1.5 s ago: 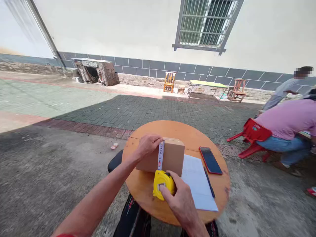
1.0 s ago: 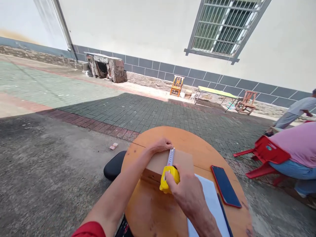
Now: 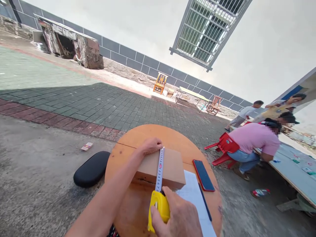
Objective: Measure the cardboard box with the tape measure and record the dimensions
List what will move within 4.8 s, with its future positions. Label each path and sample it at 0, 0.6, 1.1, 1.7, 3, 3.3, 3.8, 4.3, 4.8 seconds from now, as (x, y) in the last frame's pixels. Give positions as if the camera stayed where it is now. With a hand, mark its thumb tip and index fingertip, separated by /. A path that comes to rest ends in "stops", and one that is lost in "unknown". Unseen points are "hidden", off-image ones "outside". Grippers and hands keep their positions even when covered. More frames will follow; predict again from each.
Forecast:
yellow tape measure: (158, 211) (160, 210) (162, 209) (179, 202) (156, 160) stops
black pen: (205, 201) (205, 201) (205, 201) (205, 201) hidden (205, 195) outside outside outside
left hand: (164, 148)/(161, 146) (164, 146)/(161, 145) (165, 145)/(162, 144) (150, 211)/(154, 205) (134, 217)/(128, 195) outside/(190, 236) outside/(191, 227) outside/(191, 230) outside/(192, 228)
right hand: (159, 204)/(160, 202) (158, 204)/(160, 194) (162, 206)/(163, 195) (186, 215)/(184, 192) (207, 195)/(203, 193) (208, 201)/(206, 204) (237, 236)/(226, 230) outside outside

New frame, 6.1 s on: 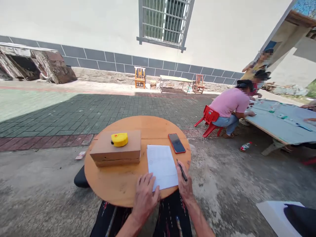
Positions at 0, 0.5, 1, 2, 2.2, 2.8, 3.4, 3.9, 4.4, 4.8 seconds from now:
black pen: (182, 170) (173, 168) (176, 169) (159, 164) stops
left hand: (154, 187)/(156, 180) (149, 179)/(155, 177) (148, 177)/(153, 176) stops
right hand: (178, 168)/(176, 163) (164, 163)/(163, 165) (165, 164)/(164, 165) (152, 162)/(150, 165) stops

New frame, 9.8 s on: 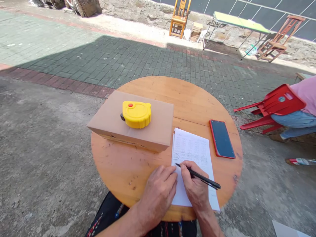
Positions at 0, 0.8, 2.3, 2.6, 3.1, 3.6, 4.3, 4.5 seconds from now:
black pen: (198, 176) (202, 176) (200, 176) (200, 176) (201, 176) (201, 175) (206, 175) (204, 175)

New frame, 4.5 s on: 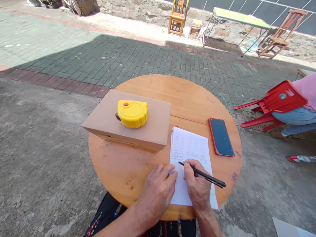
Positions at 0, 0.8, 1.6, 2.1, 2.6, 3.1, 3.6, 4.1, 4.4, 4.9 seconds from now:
black pen: (202, 174) (205, 175) (203, 174) (201, 174) (201, 173) (201, 174) (211, 174) (234, 201) (221, 198) (231, 206)
left hand: (172, 178)/(178, 175) (172, 178)/(178, 176) (172, 178)/(178, 176) (172, 178)/(178, 176) (172, 177)/(178, 175) (172, 178)/(178, 175) (172, 178)/(178, 176) (172, 180)/(178, 180) (172, 183)/(178, 183) (173, 201)/(180, 188)
right hand: (186, 162)/(183, 165) (189, 163)/(185, 166) (187, 163)/(184, 166) (186, 163)/(182, 166) (186, 163)/(182, 165) (185, 164)/(182, 167) (194, 160)/(191, 161) (218, 184)/(211, 172) (212, 189)/(206, 175) (225, 196)/(220, 182)

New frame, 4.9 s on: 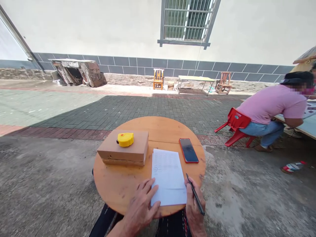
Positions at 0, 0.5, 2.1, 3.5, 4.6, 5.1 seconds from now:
black pen: (195, 194) (192, 196) (218, 183) (185, 175) (193, 198) (193, 197)
left hand: (155, 202)/(158, 189) (158, 204)/(161, 190) (157, 203)/(158, 191) (150, 213)/(155, 213) unknown
right hand: (188, 186)/(188, 180) (187, 189)/(185, 179) (221, 184)/(219, 181) (178, 169)/(175, 169) (183, 187)/(179, 187) (182, 186)/(179, 185)

